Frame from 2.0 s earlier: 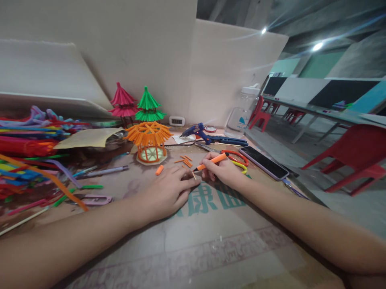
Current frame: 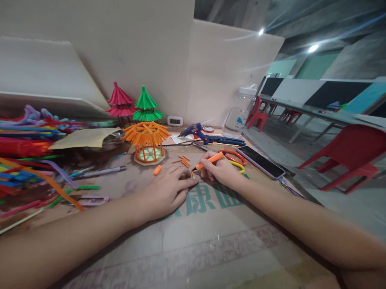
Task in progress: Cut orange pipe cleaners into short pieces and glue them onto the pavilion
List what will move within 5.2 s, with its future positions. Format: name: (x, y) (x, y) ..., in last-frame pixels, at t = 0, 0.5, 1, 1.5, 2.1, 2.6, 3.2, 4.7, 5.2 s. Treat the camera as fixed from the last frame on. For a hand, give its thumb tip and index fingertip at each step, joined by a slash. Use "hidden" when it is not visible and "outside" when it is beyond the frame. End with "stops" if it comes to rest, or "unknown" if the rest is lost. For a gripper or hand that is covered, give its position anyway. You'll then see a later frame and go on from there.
left hand: (188, 188)/(201, 185) (188, 188)/(200, 186) (188, 188)/(200, 185) (187, 188)/(200, 184) (187, 187)/(199, 183) (184, 189)/(192, 175) (185, 187)/(192, 172) (186, 188)/(194, 175) (186, 188)/(194, 175)

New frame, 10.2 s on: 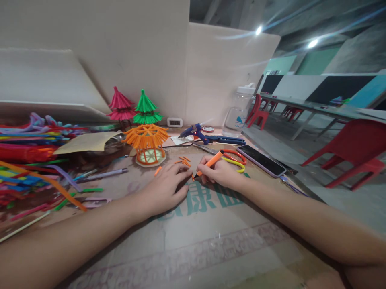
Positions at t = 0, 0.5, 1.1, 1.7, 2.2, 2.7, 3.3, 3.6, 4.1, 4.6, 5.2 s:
left hand: (188, 185)/(195, 175) (188, 185)/(194, 175) (188, 185)/(192, 177) (188, 185)/(194, 174) (188, 185)/(197, 175) (188, 185)/(196, 175) (189, 185)/(195, 178) (189, 185)/(193, 178) (188, 185)/(192, 178) (188, 185)/(192, 178) (183, 182)/(189, 165)

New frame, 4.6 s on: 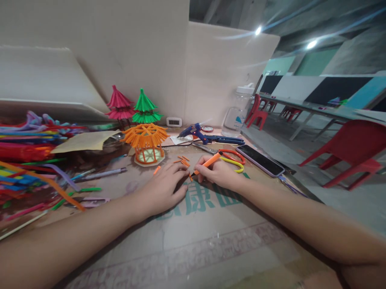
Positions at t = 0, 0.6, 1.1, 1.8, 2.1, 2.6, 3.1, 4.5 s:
orange marker: (207, 164) (210, 160) (208, 160) (204, 164) (211, 161) (215, 162) (202, 135) (184, 78)
orange marker cap: (157, 171) (157, 171) (157, 171) (157, 171) (157, 171) (157, 163) (157, 150) (112, 116)
left hand: (187, 185)/(191, 178) (182, 181)/(188, 165) (177, 179)/(181, 180) (183, 190)/(193, 186) (185, 191)/(191, 187) (161, 176)/(166, 177) (155, 155)/(162, 154) (117, 119)/(131, 126)
right hand: (194, 167)/(198, 172) (197, 161)/(201, 167) (196, 163)/(197, 165) (192, 168)/(197, 171) (197, 159)/(200, 166) (200, 159)/(200, 166) (176, 128)/(186, 145) (162, 64)/(172, 110)

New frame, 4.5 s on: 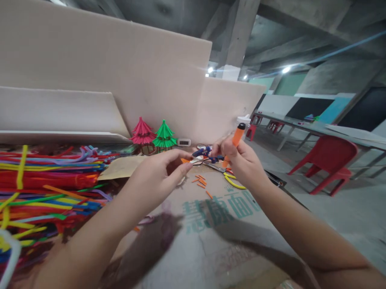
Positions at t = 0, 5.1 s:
orange marker: (234, 144) (279, 238)
left hand: (191, 164)/(191, 164) (199, 273)/(209, 207)
right hand: (227, 141)/(220, 156) (273, 219)/(258, 214)

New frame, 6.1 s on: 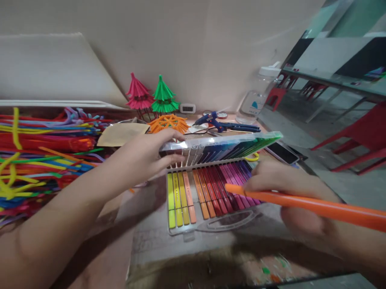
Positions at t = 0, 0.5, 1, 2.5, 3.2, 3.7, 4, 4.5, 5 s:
orange marker: (308, 205) (207, 184) (195, 196) (188, 188) (195, 193) (194, 196) (189, 187) (192, 186) (193, 195)
orange marker cap: (235, 189) (200, 207) (200, 214) hidden (205, 211) (206, 215) (204, 214) (201, 212) (199, 211)
clear plastic case of markers: (216, 183) (211, 180) stops
left hand: (183, 157)/(181, 143) (183, 150)/(180, 137) stops
right hand: (256, 193)/(235, 192) (196, 190)/(205, 199) (194, 197)/(191, 190) (203, 211)/(193, 207) (190, 224)/(195, 199) (207, 218)/(190, 203) (201, 218)/(190, 205) (205, 230)/(194, 213) (199, 221)/(193, 186)

